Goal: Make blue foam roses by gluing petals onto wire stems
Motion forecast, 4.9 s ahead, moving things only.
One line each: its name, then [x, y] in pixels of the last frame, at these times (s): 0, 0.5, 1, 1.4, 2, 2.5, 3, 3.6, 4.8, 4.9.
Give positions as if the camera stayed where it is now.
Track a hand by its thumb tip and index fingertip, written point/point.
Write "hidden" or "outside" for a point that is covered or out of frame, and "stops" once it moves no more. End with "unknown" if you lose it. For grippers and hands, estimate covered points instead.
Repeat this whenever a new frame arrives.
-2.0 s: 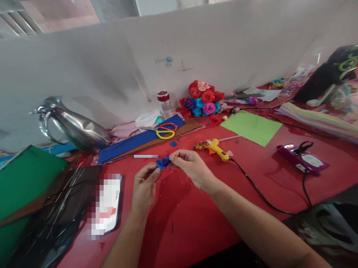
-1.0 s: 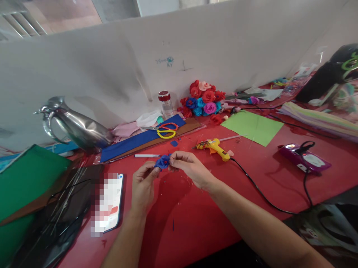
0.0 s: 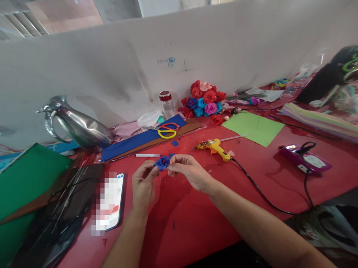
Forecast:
blue foam rose on wire stem: [163, 163] [164, 161] [164, 161] [162, 161] [162, 162] [163, 159] [170, 156] [168, 157] [161, 160] [161, 160]
left hand: [161, 167]/[158, 166] [161, 167]/[158, 167] [160, 167]/[159, 167] [159, 166]/[157, 166] [160, 167]/[157, 166] [161, 165]/[159, 165] [170, 167]/[167, 165] [165, 165]/[165, 164] [160, 166]/[159, 168] [160, 166]/[160, 169]
right hand: [165, 167]/[171, 170] [170, 163]/[173, 167] [168, 167]/[173, 168] [167, 166]/[170, 170] [166, 167]/[172, 170] [167, 169]/[169, 166] [167, 163]/[169, 162] [165, 166]/[168, 167] [162, 168]/[164, 174] [163, 167]/[165, 173]

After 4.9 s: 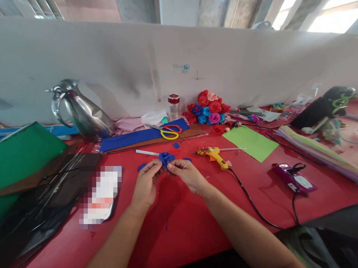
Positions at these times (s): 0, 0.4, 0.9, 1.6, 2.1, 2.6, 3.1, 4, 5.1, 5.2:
yellow hot glue gun: [215, 155] [215, 155] [215, 155] [213, 154] [207, 155] [188, 167] [189, 168] [218, 157] stops
left hand: [163, 164]/[162, 167] [168, 167]/[168, 165] [171, 166]/[171, 164] [162, 161]/[163, 164] [162, 163]/[162, 164] [165, 165]/[165, 167] [167, 164]/[166, 166] [163, 163]/[161, 164] [167, 165]/[166, 164] [167, 164]/[167, 164]
right hand: [166, 165]/[166, 172] [167, 164]/[167, 170] [163, 168]/[165, 172] [216, 161]/[217, 161] [198, 166]/[198, 164] [182, 174]/[181, 170] [182, 173]/[182, 170] [219, 155]/[224, 160] [167, 164]/[167, 165] [167, 164]/[168, 166]

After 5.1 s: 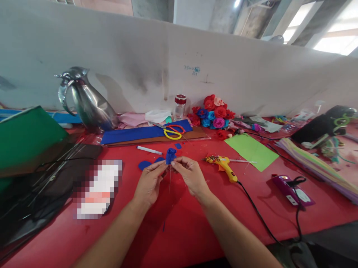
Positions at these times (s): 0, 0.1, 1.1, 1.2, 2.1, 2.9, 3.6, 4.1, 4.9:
blue foam rose on wire stem: [171, 156] [170, 155] [171, 155] [171, 155] [172, 161] [166, 168] [164, 170] [167, 166] [170, 156]
left hand: [171, 164]/[170, 163] [171, 164]/[171, 163] [171, 163]/[169, 164] [170, 163]/[170, 162] [169, 169]/[165, 162] [161, 162]/[162, 169] [158, 161]/[162, 170] [161, 159]/[164, 166] [172, 164]/[172, 163]
right hand: [171, 163]/[170, 165] [170, 163]/[171, 166] [170, 165]/[169, 166] [170, 165]/[168, 166] [171, 167]/[169, 168] [167, 173]/[166, 176] [165, 175]/[168, 178] [169, 173]/[168, 175] [173, 165]/[170, 171]

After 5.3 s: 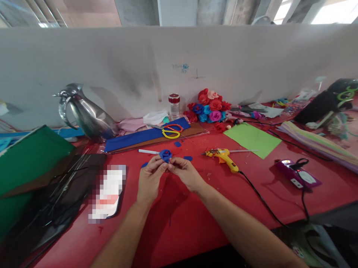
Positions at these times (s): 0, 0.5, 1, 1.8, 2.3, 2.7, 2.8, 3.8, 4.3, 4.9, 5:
blue foam rose on wire stem: [166, 156] [164, 158] [155, 151] [146, 146] [116, 143] [1, 188] outside [108, 146] [138, 145] [141, 147] [144, 147]
blue foam petal: hidden hidden hidden hidden [186, 149] [181, 162] [181, 162] [173, 183] [175, 192] [165, 175] [163, 173]
left hand: [169, 163]/[170, 162] [171, 165]/[171, 164] [161, 158]/[159, 159] [150, 156]/[149, 159] [122, 148]/[121, 152] [20, 178]/[21, 191] [16, 178]/[19, 190] [119, 151]/[113, 154] [140, 154]/[141, 155] [143, 156]/[144, 157] [145, 156]/[146, 158]
right hand: [166, 167]/[167, 168] [165, 168]/[168, 171] [169, 161]/[170, 163] [163, 178]/[161, 163] [191, 145]/[190, 148] [186, 150]/[183, 154] [184, 152]/[181, 155] [190, 170]/[188, 174] [176, 194]/[173, 192] [153, 175]/[152, 170] [151, 174]/[150, 174]

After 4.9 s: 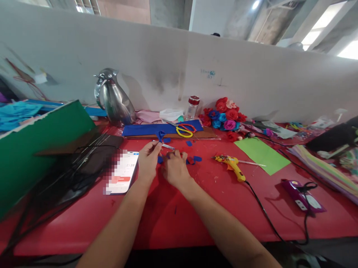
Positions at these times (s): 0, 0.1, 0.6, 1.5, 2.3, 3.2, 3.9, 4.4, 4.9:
blue foam rose on wire stem: [161, 136] [164, 137] [162, 139] [157, 138] [188, 162] stops
yellow hot glue gun: [232, 164] [232, 164] [232, 164] [232, 164] [233, 162] [211, 185] [212, 184] [213, 181] [228, 160]
blue foam petal: [175, 168] [174, 165] [169, 151] [179, 152] [190, 179] [186, 180] stops
left hand: [162, 145]/[162, 146] [164, 146]/[164, 147] [163, 146]/[163, 151] [156, 146]/[156, 147] [188, 175]/[188, 176] [186, 178]/[185, 175] [185, 180]/[184, 177] [185, 179]/[184, 176] [185, 176]/[184, 173]
right hand: [165, 166]/[164, 161] [163, 164]/[161, 164] [173, 153]/[172, 155] [180, 152]/[181, 156] [233, 170]/[238, 168] [208, 196]/[218, 204] [208, 194]/[217, 201] [210, 190]/[221, 199] [229, 161]/[233, 165]

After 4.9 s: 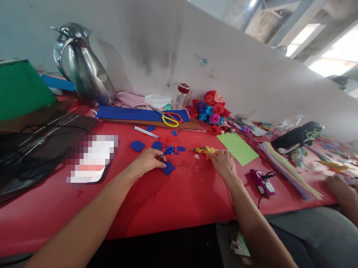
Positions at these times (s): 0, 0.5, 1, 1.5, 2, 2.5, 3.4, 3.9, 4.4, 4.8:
blue foam rose on wire stem: [169, 150] [166, 141] [170, 133] [168, 136] [174, 136] [175, 137] [173, 138] [175, 139] [177, 138] [177, 136]
blue foam petal: [168, 168] [168, 157] [177, 139] [177, 139] [175, 140] [176, 140] hidden hidden hidden hidden
left hand: [166, 166]/[166, 164] [167, 154]/[164, 153] [168, 144]/[166, 146] [168, 146]/[167, 146] [168, 148]/[168, 148] [165, 149]/[168, 149] [165, 150]/[169, 151] [165, 149]/[171, 149] [168, 148]/[169, 147] [170, 149]/[170, 148]
right hand: [210, 154]/[213, 157] [173, 154]/[167, 156] [180, 139]/[178, 141] [179, 140]/[176, 140] [178, 141]/[174, 142] [179, 140]/[175, 142] [172, 146]/[171, 142] [168, 147]/[167, 144] [171, 146]/[170, 144] [170, 146]/[171, 144]

